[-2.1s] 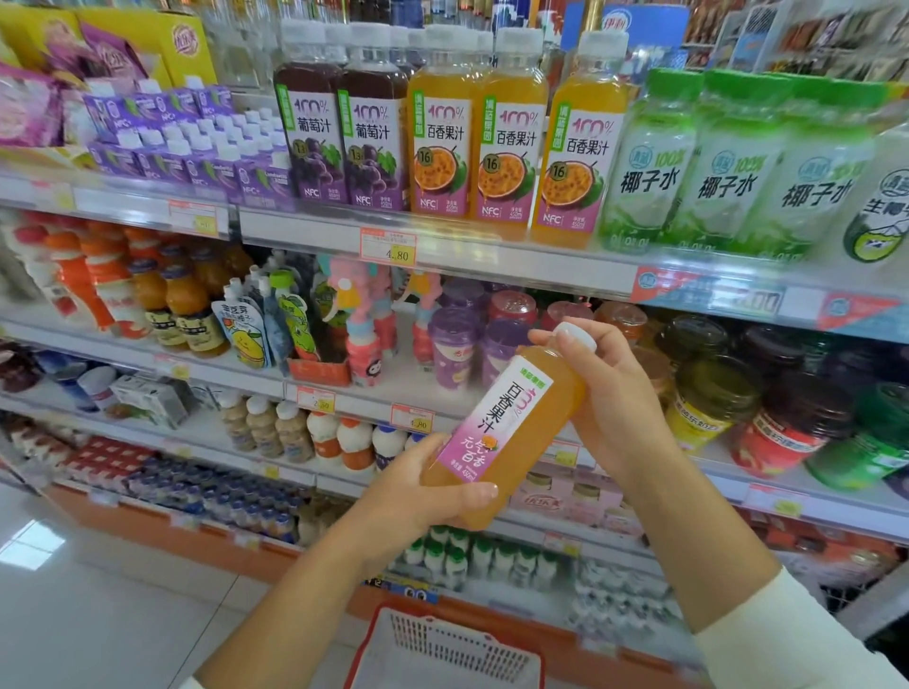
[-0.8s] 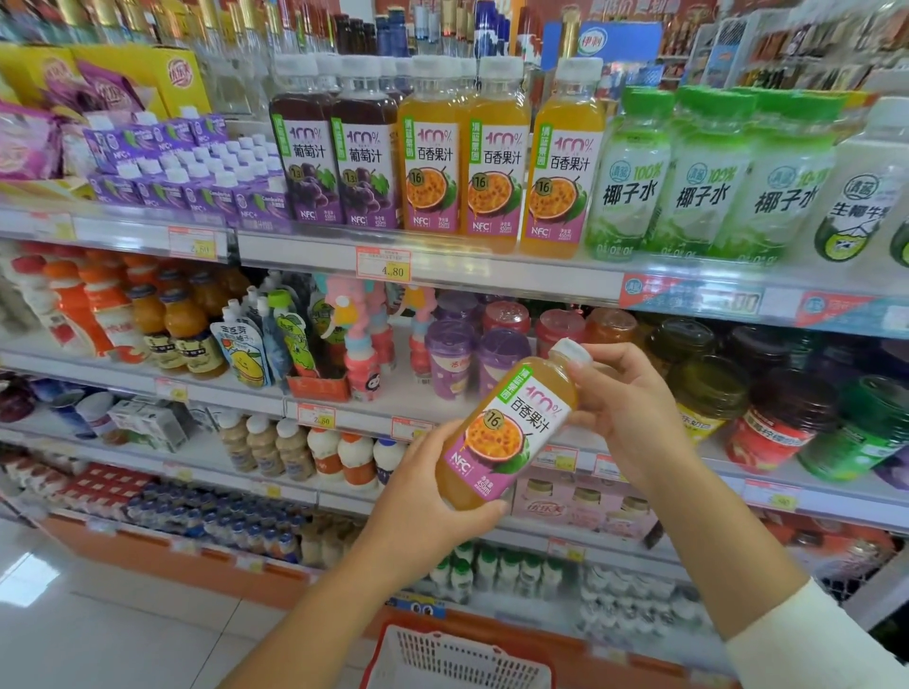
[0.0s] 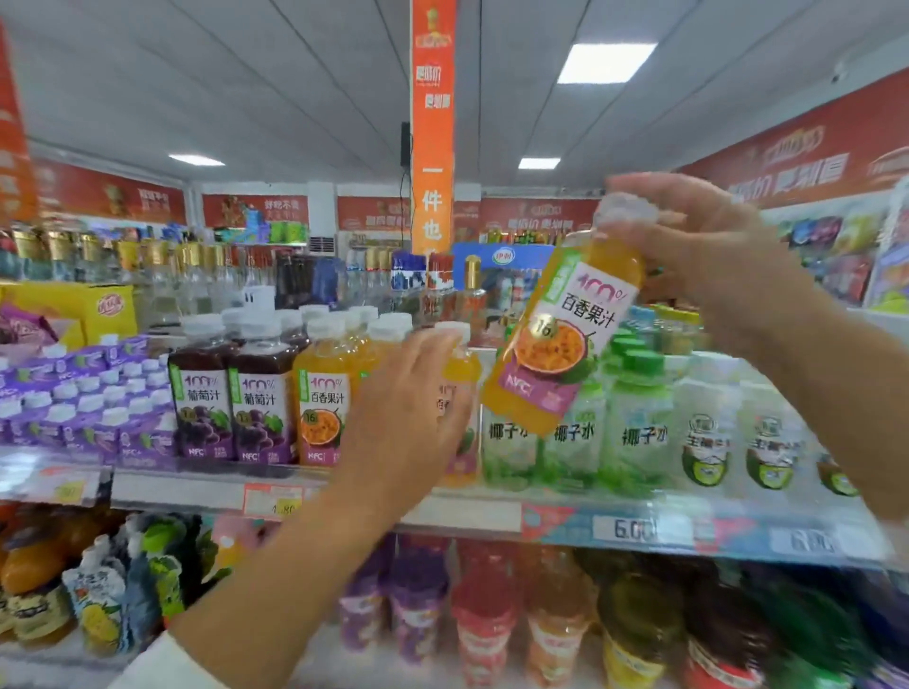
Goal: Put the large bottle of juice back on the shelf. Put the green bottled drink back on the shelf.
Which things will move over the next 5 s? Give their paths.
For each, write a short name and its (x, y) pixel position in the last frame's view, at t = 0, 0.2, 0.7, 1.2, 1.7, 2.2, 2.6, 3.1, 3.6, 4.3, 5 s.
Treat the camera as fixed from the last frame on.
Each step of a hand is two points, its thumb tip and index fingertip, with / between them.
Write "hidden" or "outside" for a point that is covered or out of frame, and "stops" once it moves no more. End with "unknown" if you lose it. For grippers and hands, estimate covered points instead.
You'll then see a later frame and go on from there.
passion fruit juice bottle: (568, 320) (557, 232) (474, 299) (467, 347) stops
green-capped coconut water bottle: (511, 433) (511, 433) (511, 433) (511, 433) (514, 413) (517, 407) (469, 585) outside outside outside outside
left hand: (473, 373)/(456, 324) (468, 344)/(460, 292) (474, 378)/(451, 321) (474, 374)/(452, 316) (474, 386)/(455, 309) (485, 460)/(451, 379) (472, 687)/(455, 589) outside outside outside outside
right hand: (610, 225)/(601, 187) (595, 134)/(592, 103) (475, 247)/(469, 226) (452, 337)/(435, 318) (503, 355)/(493, 344) (509, 356)/(515, 327) (473, 491)/(489, 481) (433, 600)/(441, 582) (429, 634)/(433, 605) (459, 651)/(460, 613) (473, 657)/(471, 623)

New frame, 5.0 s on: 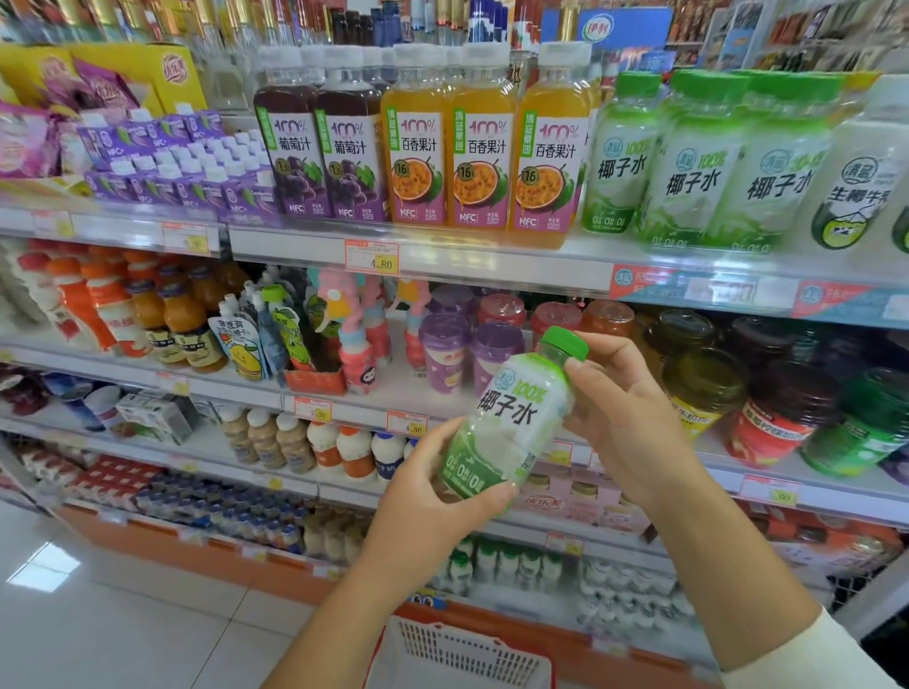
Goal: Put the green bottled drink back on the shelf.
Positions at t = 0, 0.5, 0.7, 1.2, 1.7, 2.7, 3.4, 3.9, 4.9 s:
green-capped coconut water bottle: (513, 419) (529, 428) (555, 385) (651, 128) (617, 172) (622, 166) stops
green-capped coconut water bottle: (622, 156) (622, 156) (622, 156) hidden hidden outside (525, 305) (492, 377) (472, 396)
left hand: (520, 489)/(486, 420) (543, 502)/(498, 418) (574, 460)/(524, 361) (571, 141)/(548, 29) (581, 129)/(568, 32) (635, 93)/(627, 18) (541, 363)/(509, 265) (515, 448)/(459, 332) (459, 463)/(456, 417)
right hand: (567, 362)/(565, 343) (573, 358)/(585, 353) (588, 316)/(619, 304) (645, 62)/(651, 5) (603, 94)/(597, 81) outside (551, 204)/(552, 186) (507, 284)/(515, 272) (511, 324)/(507, 307)

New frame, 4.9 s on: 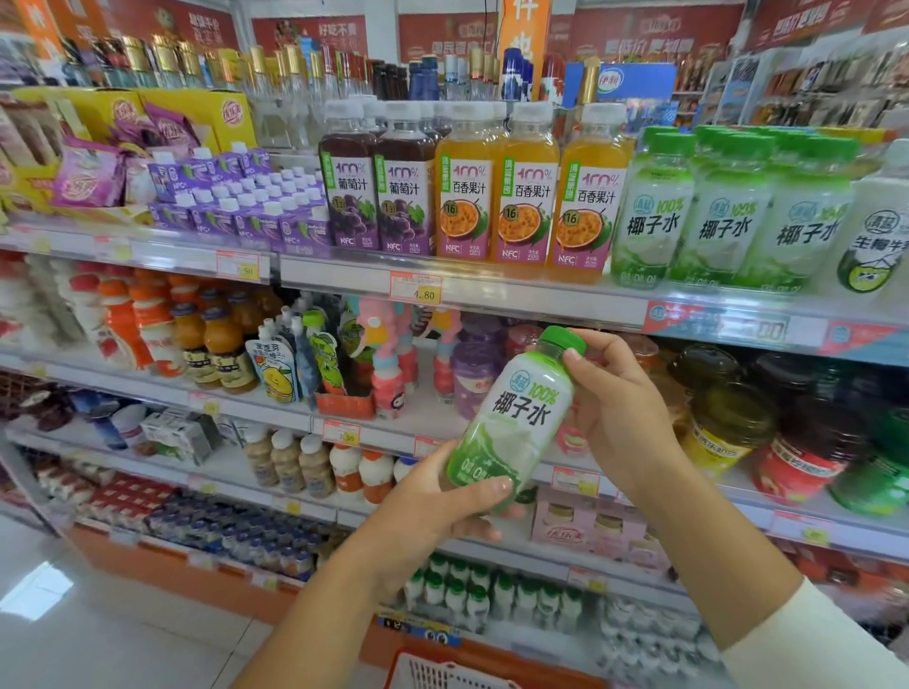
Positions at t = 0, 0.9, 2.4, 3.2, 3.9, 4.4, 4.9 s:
green-capped coconut water bottle: (514, 422) (537, 420) (755, 15) (667, 151) stops
green-capped coconut water bottle: hidden hidden hidden (675, 124) (698, 62) (692, 238) (600, 443)
left hand: (519, 485)/(506, 442) (526, 476)/(520, 442) (657, 111)/(643, 67) (625, 126)/(626, 101) (641, 122)/(635, 68) (691, 326)/(665, 248) (627, 518)/(585, 437)
right hand: (562, 354)/(557, 338) (587, 355)/(582, 343) outside (668, 104)/(653, 101) (717, 30)/outside (731, 145)/(730, 107) (624, 369)/(619, 345)

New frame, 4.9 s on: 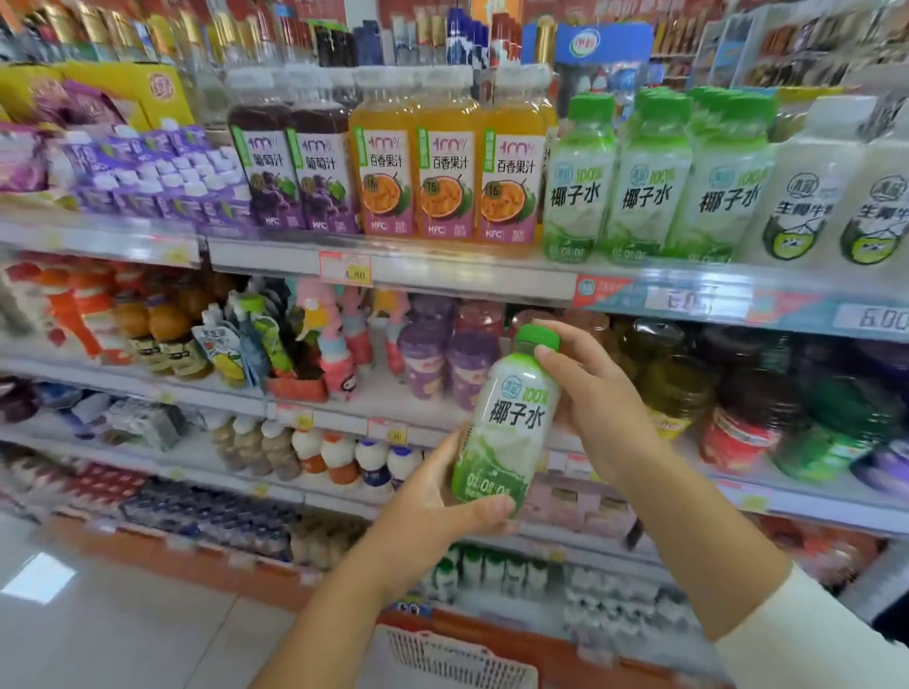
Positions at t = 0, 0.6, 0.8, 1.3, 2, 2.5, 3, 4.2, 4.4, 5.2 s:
green-capped coconut water bottle: (508, 423) (485, 486) (467, 476) (484, 475) (495, 483) (533, 403) outside (613, 89) (613, 89) hidden
green-capped coconut water bottle: (648, 182) (648, 182) (648, 182) (648, 182) (648, 182) (648, 182) (648, 182) (648, 182) (653, 181) (614, 284)
left hand: (524, 497)/(497, 418) (491, 558)/(485, 515) (489, 545)/(439, 472) (493, 551)/(458, 480) (498, 568)/(459, 477) (537, 484)/(498, 388) (578, 93)/(562, 30) (587, 129)/(584, 87) (596, 138)/(590, 90) (616, 365)/(576, 271)
right hand: (533, 347)/(527, 323) (506, 400)/(501, 381) (502, 402)/(506, 387) (530, 402)/(526, 391) (547, 416)/(541, 396) (584, 334)/(590, 313) outside (626, 25)/(611, 32) (674, 89)/(649, 90) (643, 178)/(657, 152)

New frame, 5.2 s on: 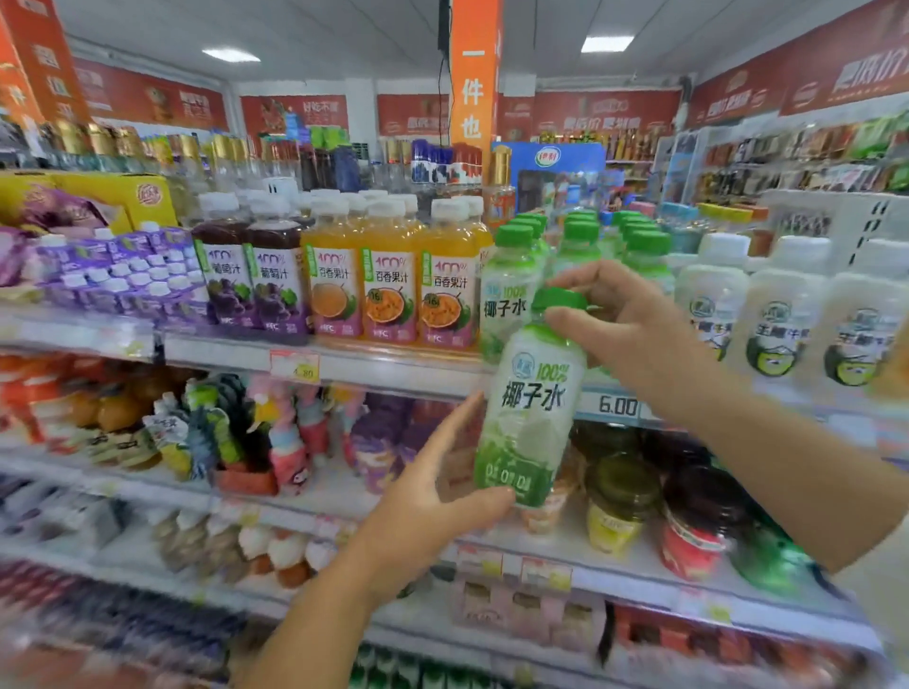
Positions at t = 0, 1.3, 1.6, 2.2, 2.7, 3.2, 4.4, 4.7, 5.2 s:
green-capped coconut water bottle: (530, 401) (462, 569) (472, 572) (476, 579) (499, 591) (500, 594) (568, 290) (568, 306) (570, 303)
left hand: (523, 489)/(489, 390) (445, 662)/(433, 582) (481, 680)/(431, 559) outside/(462, 611) (483, 680)/(465, 602) outside/(465, 599) (515, 279)/(512, 224) (520, 281)/(511, 224) (582, 295)/(570, 230)
right hand: (541, 311)/(548, 292) (490, 494)/(482, 475) (505, 501)/(510, 484) (513, 505)/(513, 492) (537, 521)/(532, 492) (538, 527)/(535, 506) (555, 240)/(548, 212) (561, 253)/(548, 234) (588, 251)/(546, 237)

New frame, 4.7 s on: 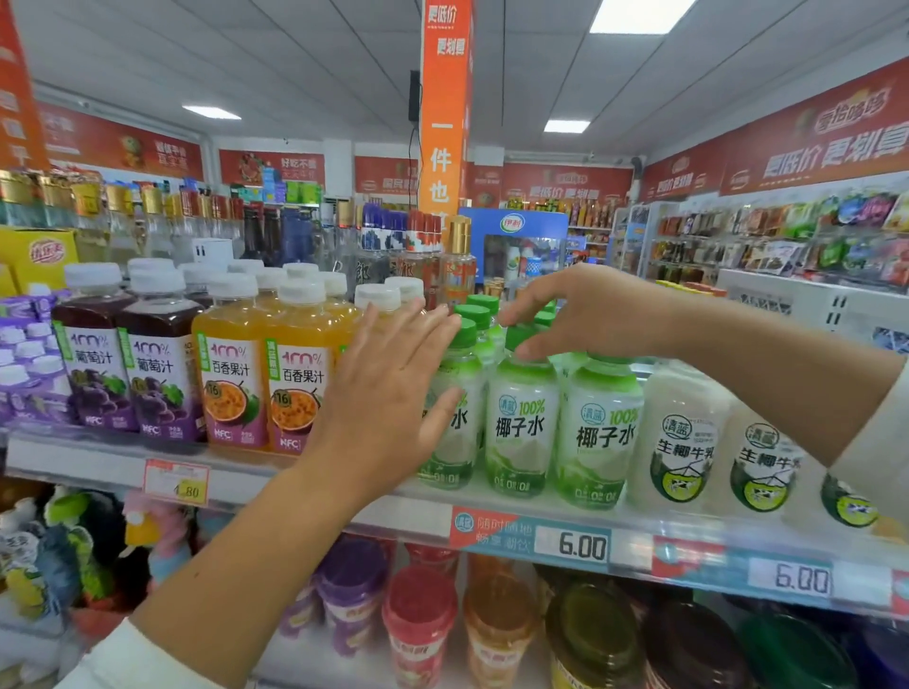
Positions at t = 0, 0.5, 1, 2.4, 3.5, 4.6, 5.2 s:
green-capped coconut water bottle: hidden (535, 322) (610, 211) outside outside outside (469, 594)
left hand: (462, 385)/(452, 314) (536, 406)/(523, 323) (542, 402)/(527, 312) outside outside outside outside/(435, 568)
right hand: (511, 353)/(497, 327) (546, 341)/(499, 322) (610, 153)/(631, 104) outside/(368, 673) outside outside (508, 461)/(509, 418)

